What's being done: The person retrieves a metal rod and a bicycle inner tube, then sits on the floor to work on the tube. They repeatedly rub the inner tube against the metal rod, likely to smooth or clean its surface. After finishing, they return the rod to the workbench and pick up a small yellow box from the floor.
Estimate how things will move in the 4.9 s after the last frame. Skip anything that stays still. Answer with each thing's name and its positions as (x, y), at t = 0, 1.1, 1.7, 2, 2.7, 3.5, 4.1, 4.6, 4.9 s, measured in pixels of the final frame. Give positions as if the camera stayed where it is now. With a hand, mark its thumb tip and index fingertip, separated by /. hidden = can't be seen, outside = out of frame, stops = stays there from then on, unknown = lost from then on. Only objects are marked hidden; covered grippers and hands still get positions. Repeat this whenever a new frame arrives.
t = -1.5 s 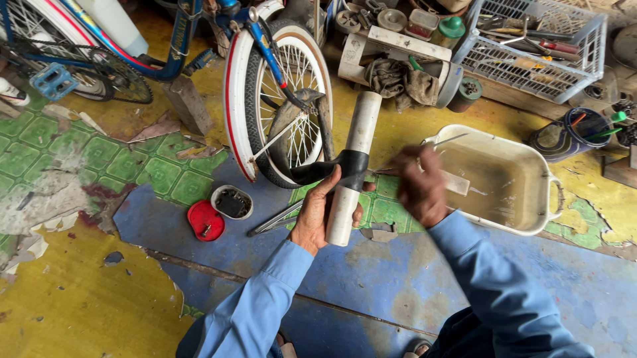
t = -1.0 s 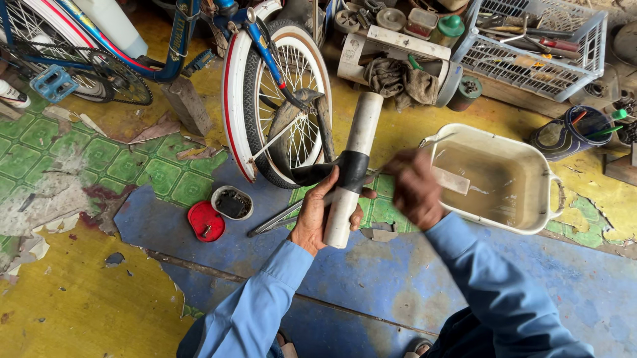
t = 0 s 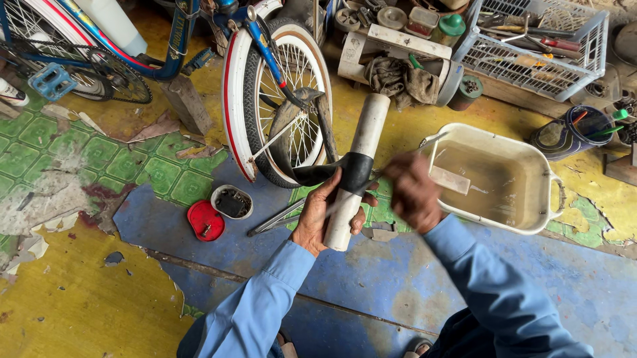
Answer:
thin metal file blade: (386, 173) (396, 165) (372, 179) (369, 179) (370, 180) (377, 171) (389, 167) (388, 165) (376, 173)

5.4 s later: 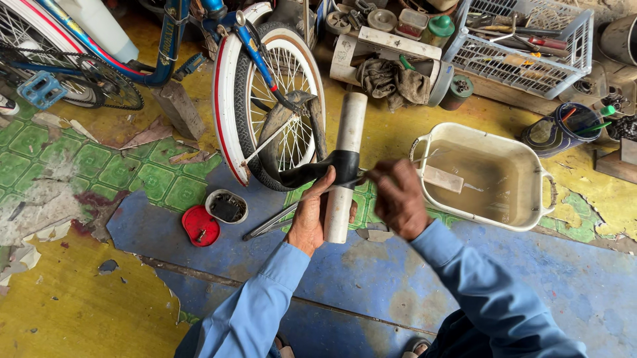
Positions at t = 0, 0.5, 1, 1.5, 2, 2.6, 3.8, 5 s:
thin metal file blade: (362, 178) (365, 177) (358, 180) (363, 178) (366, 174) (380, 165) (369, 170) (381, 168)

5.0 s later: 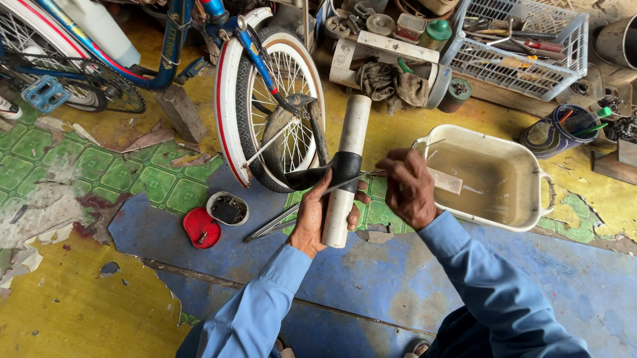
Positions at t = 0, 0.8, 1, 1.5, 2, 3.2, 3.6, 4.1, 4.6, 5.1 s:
thin metal file blade: (380, 168) (381, 169) (385, 164) (382, 169) (385, 167) (369, 182) (368, 181) (379, 172) (381, 172) (386, 170)

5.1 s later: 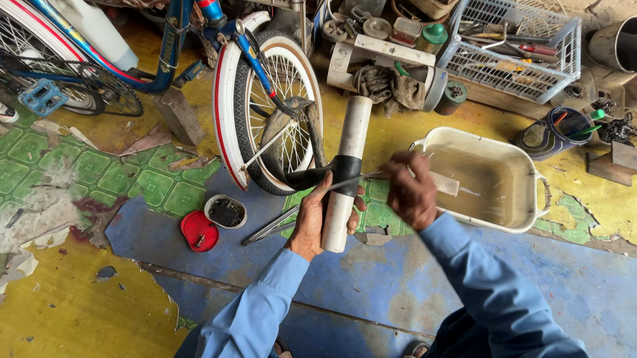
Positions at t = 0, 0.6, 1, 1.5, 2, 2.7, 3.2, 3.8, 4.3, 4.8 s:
white pipe: (346, 173) (345, 172) (345, 161) (361, 147) (367, 146) stops
black bicycle inner tube: (308, 178) (305, 177) (323, 155) (328, 149) (321, 154) stops
thin metal file blade: (383, 172) (361, 185) (375, 159) (399, 145) (408, 147) (400, 154) (410, 153) (416, 150) (413, 152) (407, 156)
left hand: (325, 173)/(360, 192) (324, 171)/(358, 190) (328, 155)/(357, 176) (345, 147)/(361, 157) (349, 146)/(370, 166) (346, 149)/(368, 168) stops
right hand: (389, 183)/(381, 169) (392, 181)/(378, 172) (390, 180)/(385, 157) (402, 168)/(403, 150) (420, 151)/(409, 140) (415, 162)/(406, 149) (415, 166)/(399, 151) (423, 165)/(410, 147) (415, 176)/(407, 150) (417, 165)/(408, 155)

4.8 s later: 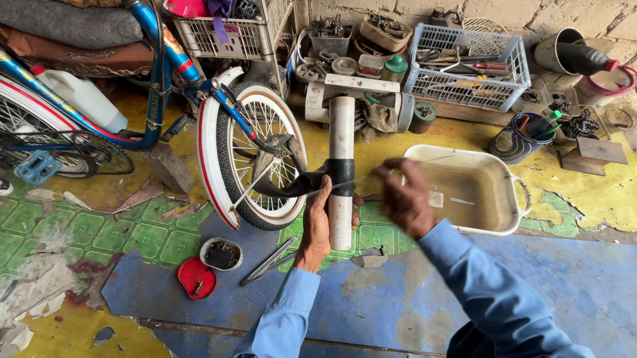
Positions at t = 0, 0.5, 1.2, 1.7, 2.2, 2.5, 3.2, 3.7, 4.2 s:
left hand: (324, 178)/(350, 191) (325, 180)/(350, 193) (322, 180)/(354, 190) (319, 179)/(350, 190) (322, 180)/(357, 191) (324, 181)/(354, 192) (329, 182)/(355, 195) (324, 181)/(362, 195) (325, 182)/(363, 196)
right hand: (389, 182)/(378, 173) (390, 179)/(375, 169) (386, 199)/(374, 180) (391, 188)/(376, 178) (384, 198)/(377, 177) (389, 193)/(375, 177) (395, 177)/(379, 170) stops

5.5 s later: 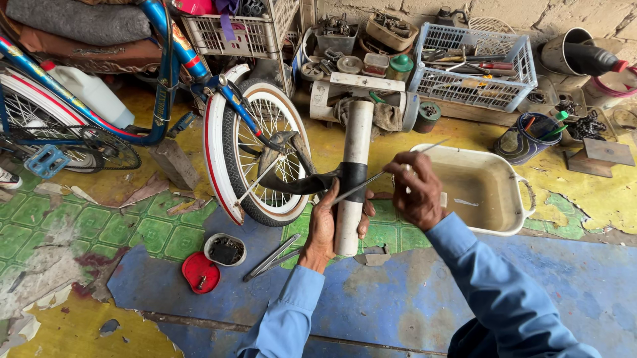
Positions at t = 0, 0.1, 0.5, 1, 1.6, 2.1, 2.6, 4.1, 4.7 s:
thin metal file blade: (386, 171) (370, 187) (386, 173) (385, 173) (383, 176) (383, 177) (384, 175) (387, 174) (391, 168)

